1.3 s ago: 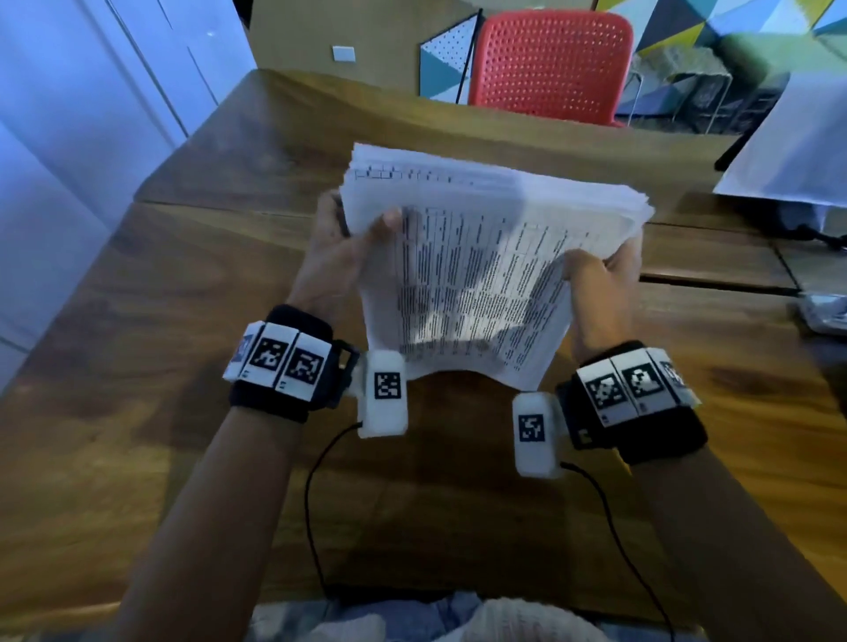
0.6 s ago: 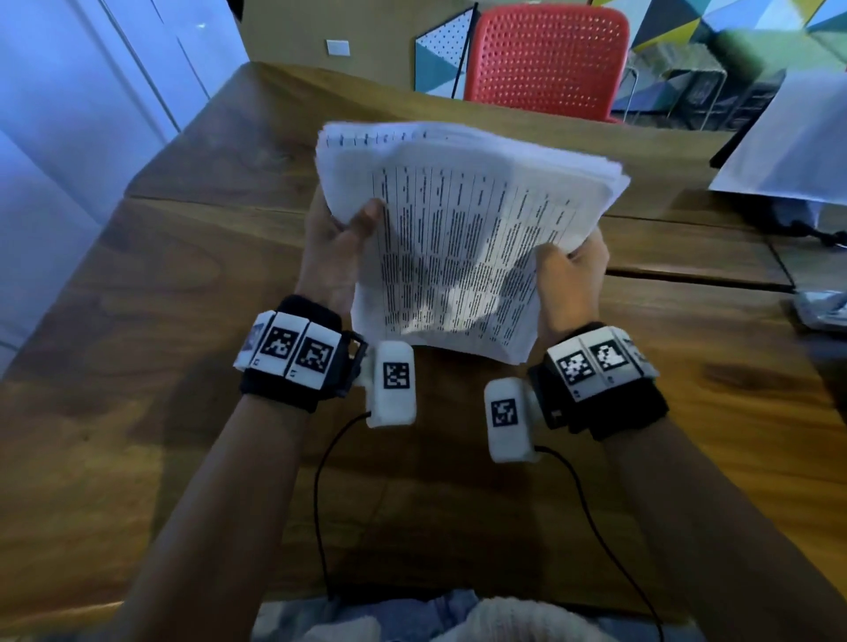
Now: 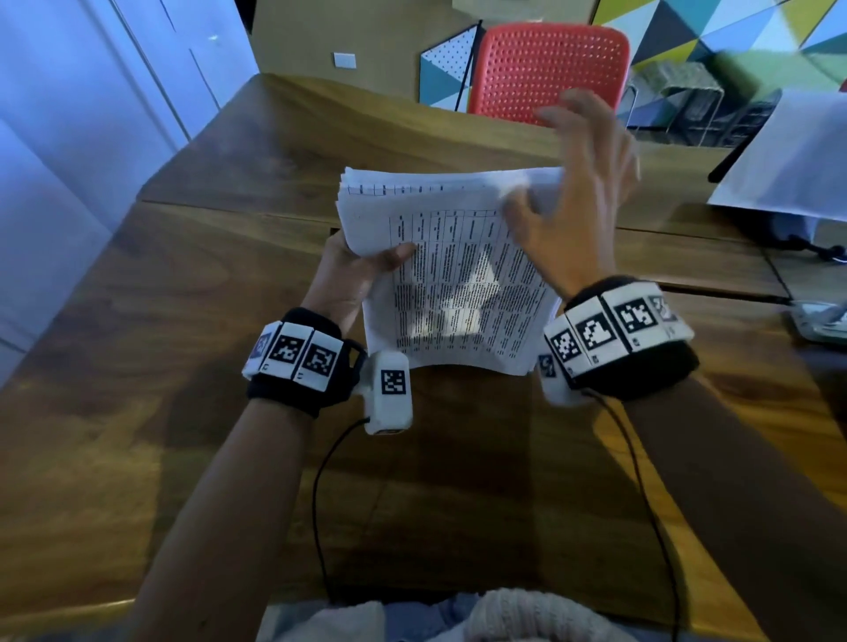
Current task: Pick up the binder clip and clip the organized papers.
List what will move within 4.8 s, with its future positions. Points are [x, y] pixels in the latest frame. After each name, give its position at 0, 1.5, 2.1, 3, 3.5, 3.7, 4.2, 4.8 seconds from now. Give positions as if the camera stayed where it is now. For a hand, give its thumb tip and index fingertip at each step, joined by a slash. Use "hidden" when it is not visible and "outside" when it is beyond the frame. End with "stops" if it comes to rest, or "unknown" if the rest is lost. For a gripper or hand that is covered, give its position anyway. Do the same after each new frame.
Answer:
stack of printed papers: [457, 271] [470, 279] [451, 295] [488, 259] [488, 232] [476, 266] [463, 261] [449, 248]
left hand: [414, 253]/[410, 226] [376, 301]/[379, 270] [390, 292]/[373, 282] [435, 201]/[415, 138] [401, 205]/[387, 192] [437, 214]/[397, 207] [400, 269]/[391, 251] [384, 273]/[354, 280]
right hand: [515, 189]/[541, 116] [547, 256]/[588, 227] [442, 252]/[444, 255] [570, 221]/[606, 141] [582, 236]/[594, 217] [554, 252]/[566, 220] [536, 240]/[584, 195] [467, 165]/[459, 151]

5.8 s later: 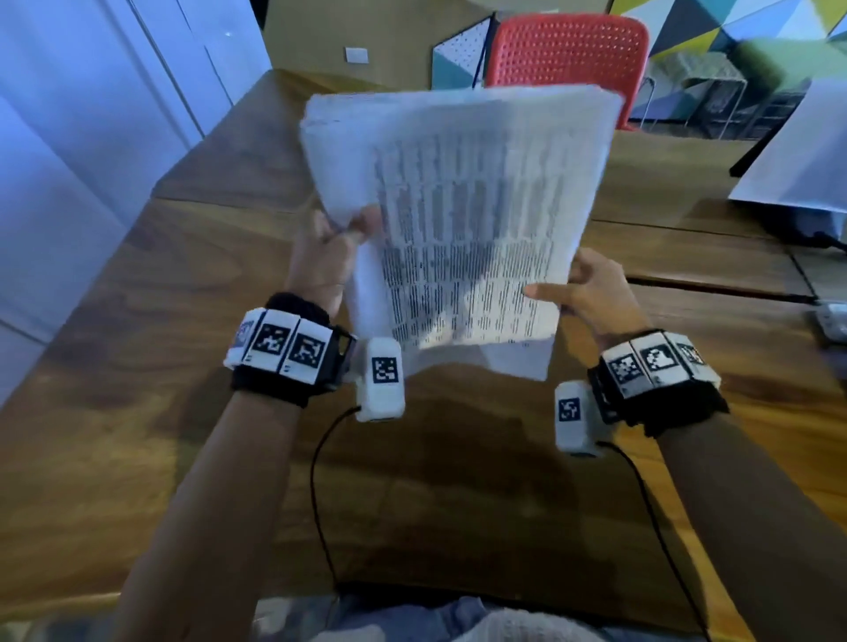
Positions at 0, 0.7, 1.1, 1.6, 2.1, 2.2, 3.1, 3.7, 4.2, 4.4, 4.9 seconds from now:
stack of printed papers: [461, 238] [472, 235] [451, 236] [437, 240] [427, 265] [424, 269] [466, 268] [422, 359] [427, 388] [428, 395] [428, 395]
left hand: [385, 216]/[377, 194] [379, 199]/[373, 179] [380, 209]/[366, 192] [367, 218]/[357, 195] [375, 245]/[366, 229] [370, 246]/[365, 229] [358, 325]/[376, 329] [340, 338]/[347, 343] [364, 330]/[351, 332] [366, 328]/[347, 322] [333, 302]/[318, 307]
right hand: [524, 288]/[535, 257] [539, 215]/[561, 188] [509, 237]/[528, 216] [497, 240]/[516, 218] [459, 195]/[472, 132] [411, 208]/[421, 163] [550, 229]/[545, 230] [517, 368]/[555, 371] [493, 348]/[506, 333] [480, 352]/[509, 314] [451, 317]/[460, 280]

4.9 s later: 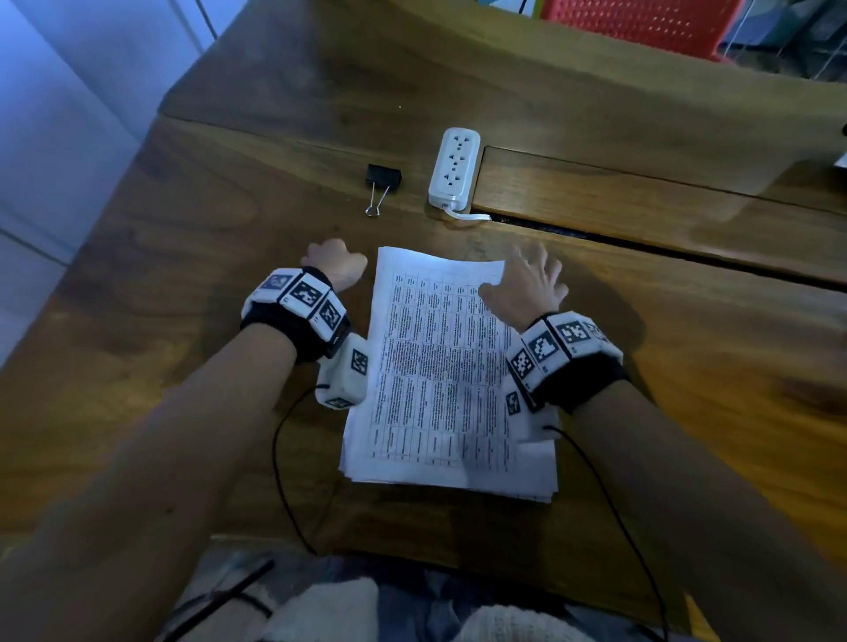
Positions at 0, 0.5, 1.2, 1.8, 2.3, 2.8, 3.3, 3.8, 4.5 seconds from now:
black binder clip: [383, 177] [383, 177] [390, 141] [415, 212] [428, 244] [440, 264] [462, 243] [439, 219] [421, 244]
left hand: [356, 259]/[340, 262] [383, 184]/[374, 157] [409, 136]/[395, 136] [428, 190]/[424, 201] [414, 222]/[431, 229] [435, 227]/[455, 252] [431, 259]/[450, 265] [415, 202]/[409, 226] [427, 243]/[420, 220]
right hand: [486, 290]/[500, 247] [393, 301]/[406, 247] [419, 222]/[423, 215] [428, 231]/[424, 222] [474, 219]/[472, 218] [474, 240]/[473, 246] [504, 217]/[499, 223] [484, 210]/[480, 216] [450, 206]/[449, 212]

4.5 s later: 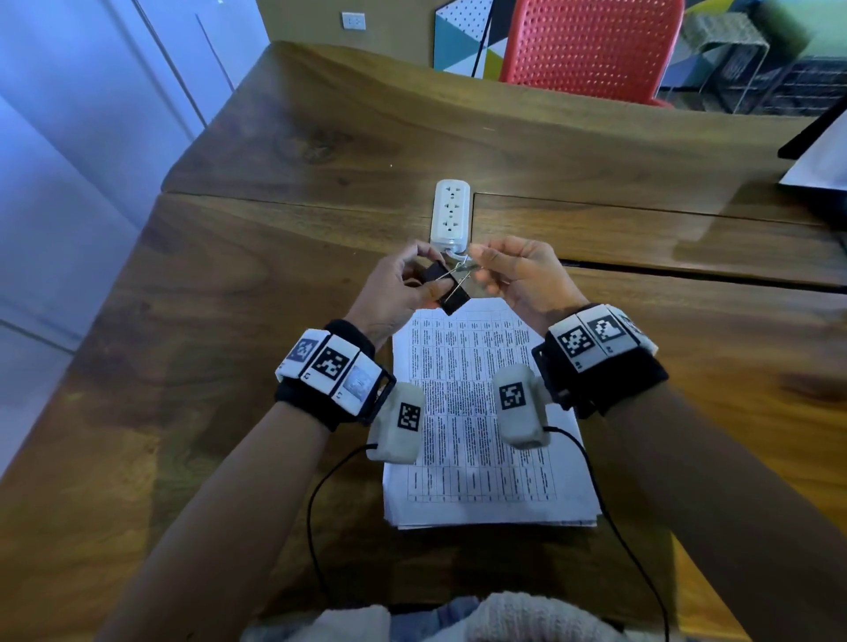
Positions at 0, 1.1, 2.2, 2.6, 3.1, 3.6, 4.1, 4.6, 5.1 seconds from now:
stack of printed papers: [479, 408] [479, 408] [477, 394] stops
black binder clip: [446, 287] [453, 330] [453, 292] [451, 281] [435, 290] [425, 291] [423, 288] [424, 287] [432, 275]
left hand: [450, 285]/[444, 266] [419, 333]/[384, 330] [415, 310]/[421, 304] [425, 295]/[421, 294] [423, 303]/[421, 295] [418, 304]/[405, 272] [411, 305]/[403, 286] [418, 299]/[424, 296] [455, 280]/[434, 258]
right hand: [469, 251]/[469, 256] [470, 315]/[468, 318] [467, 274]/[466, 270] [452, 257]/[446, 255] [425, 262]/[429, 278] [417, 260]/[421, 270] [425, 257]/[423, 267] [429, 329]/[426, 322] [457, 296]/[459, 296]

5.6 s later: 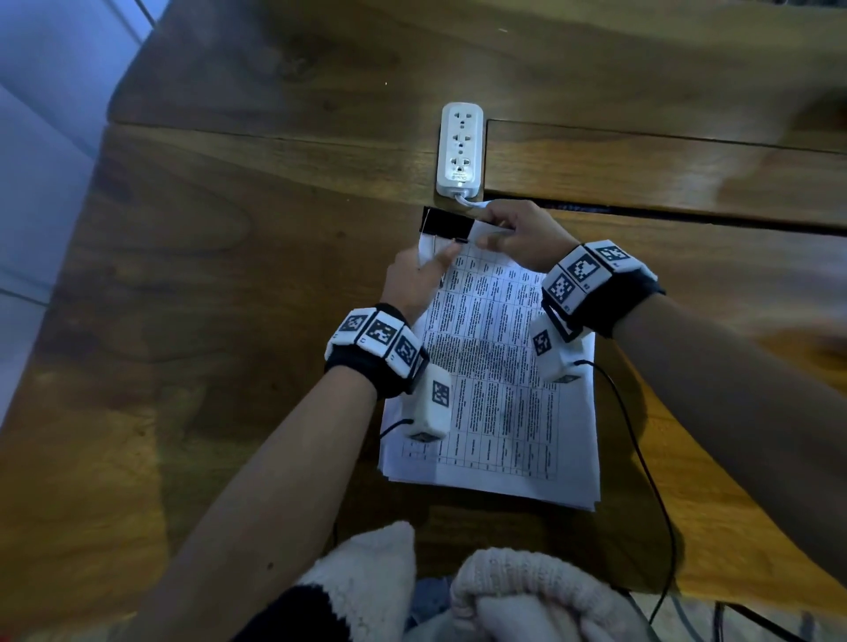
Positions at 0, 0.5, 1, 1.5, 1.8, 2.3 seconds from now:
stack of printed papers: [492, 360] [498, 361] [494, 355] [354, 306] [192, 325] [137, 401]
black binder clip: [446, 224] [440, 226] [412, 243] [259, 183] [71, 199] [30, 296]
left hand: [463, 242]/[454, 270] [439, 253]/[432, 271] [418, 262]/[393, 278] [266, 285]/[267, 296] [80, 296]/[83, 311] [35, 384]/[27, 382]
right hand: [475, 238]/[476, 237] [554, 236]/[576, 266] [569, 317]/[560, 320] [427, 273]/[417, 262] [267, 297]/[263, 289] [194, 377]/[211, 376]

